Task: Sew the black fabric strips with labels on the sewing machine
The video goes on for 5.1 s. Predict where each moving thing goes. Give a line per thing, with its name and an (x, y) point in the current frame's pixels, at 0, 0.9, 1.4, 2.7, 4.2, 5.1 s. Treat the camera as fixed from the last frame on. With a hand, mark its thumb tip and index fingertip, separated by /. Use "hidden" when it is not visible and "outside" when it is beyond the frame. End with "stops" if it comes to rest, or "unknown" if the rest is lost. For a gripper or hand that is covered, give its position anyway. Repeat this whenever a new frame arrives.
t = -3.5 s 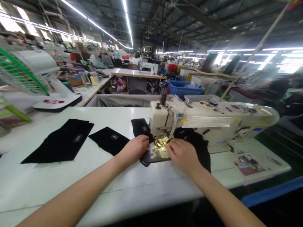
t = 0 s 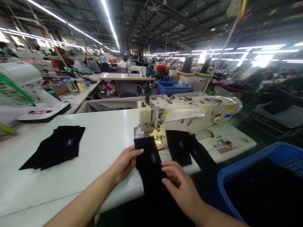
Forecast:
black fabric strip with label: (150, 165) (141, 166) (143, 166) (143, 165) (143, 161) (142, 157)
left hand: (147, 152)/(148, 146) (144, 148)/(149, 144) (142, 142)/(141, 143) (144, 143)/(147, 141) (144, 142)/(148, 140) (143, 139)/(146, 137)
right hand: (164, 179)/(162, 172) (158, 179)/(150, 179) (157, 179)/(155, 174) (158, 179)/(152, 177) (157, 178)/(151, 175) (155, 176)/(150, 174)

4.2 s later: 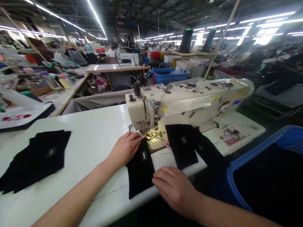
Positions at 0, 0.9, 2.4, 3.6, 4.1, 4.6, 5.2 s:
black fabric strip with label: (141, 166) (139, 161) (136, 139) (130, 127) (129, 125) (129, 124) (127, 126)
left hand: (140, 142)/(145, 139) (139, 139)/(142, 136) (144, 165)/(150, 157) (141, 147)/(146, 142) (141, 144)/(145, 139) (140, 143)/(145, 138) (138, 146)/(137, 134)
right hand: (158, 186)/(151, 182) (156, 184)/(150, 181) (150, 158)/(146, 157) (149, 146)/(147, 146) (155, 159)/(151, 158) (156, 158)/(152, 157) (175, 127)/(171, 124)

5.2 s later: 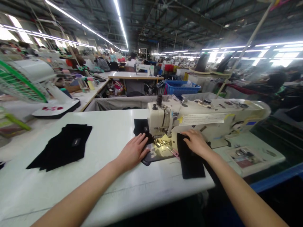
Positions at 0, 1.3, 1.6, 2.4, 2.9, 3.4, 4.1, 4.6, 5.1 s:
black fabric strip with label: (142, 129) (79, 145) stops
black fabric strip with label: (190, 158) (187, 145) (172, 162) (151, 177) (148, 181) (150, 177) (151, 172) stops
right hand: (185, 138)/(181, 134) (197, 135)/(193, 133) (187, 142)/(184, 139) (161, 186)/(162, 187) (158, 197)/(160, 211) (159, 198)/(165, 201) (167, 195)/(162, 192) stops

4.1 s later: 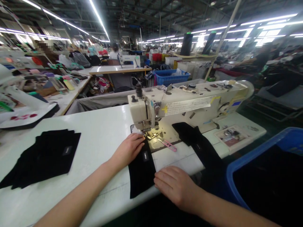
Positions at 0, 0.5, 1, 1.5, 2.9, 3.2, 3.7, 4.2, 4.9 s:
black fabric strip with label: (142, 168) (142, 167) (141, 166) (141, 165) (138, 142) (137, 139) (136, 134) (133, 129) (130, 124)
left hand: (144, 143)/(147, 140) (144, 143)/(148, 139) (143, 143)/(147, 139) (144, 144)/(146, 138) (145, 170)/(152, 162) (145, 166)/(150, 158) (139, 156)/(148, 151) (138, 148)/(147, 143) (138, 142)/(145, 138)
right hand: (159, 187)/(154, 185) (157, 186)/(154, 185) (158, 188)/(153, 184) (157, 187)/(153, 183) (152, 165)/(149, 164) (151, 160)/(149, 159) (150, 151)/(147, 151) (149, 145)/(147, 145) (151, 149)/(151, 149)

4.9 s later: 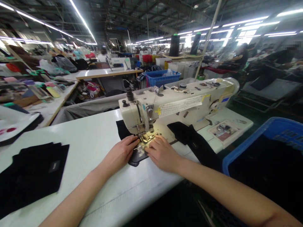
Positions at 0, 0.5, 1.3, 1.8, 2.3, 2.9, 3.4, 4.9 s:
black fabric strip with label: (124, 130) (123, 130) (123, 136) (124, 141) (100, 151) (49, 172) stops
black fabric strip with label: (193, 143) (192, 141) (177, 133) (170, 142) (146, 179) (129, 168) (128, 190) (140, 179)
left hand: (134, 147)/(141, 142) (133, 147)/(141, 141) (132, 153)/(135, 146) (115, 139)/(112, 141) unknown
right hand: (148, 153)/(147, 153) (171, 136)/(174, 131) (181, 129)/(179, 124) (175, 139)/(171, 135) (148, 150)/(150, 157) (156, 156)/(157, 155) (139, 183)/(138, 174) (148, 181)/(148, 214)

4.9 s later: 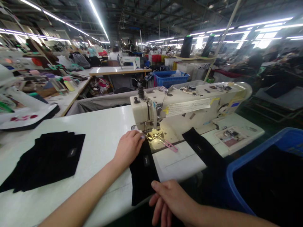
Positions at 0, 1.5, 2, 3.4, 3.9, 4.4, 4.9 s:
black fabric strip with label: (143, 172) (143, 167) (143, 166) (141, 155) (138, 140) (137, 137) (134, 132)
left hand: (144, 139)/(145, 139) (144, 145)/(148, 140) (146, 147)/(147, 140) (144, 139)/(144, 136) (147, 170)/(154, 160) (146, 163)/(153, 154) (145, 156)/(151, 149)
right hand: (151, 175)/(149, 206) (155, 180)/(152, 173) (158, 182)/(153, 176) (153, 164)/(150, 164) (152, 158)/(150, 157) (151, 154)/(149, 152) (150, 148)/(149, 147)

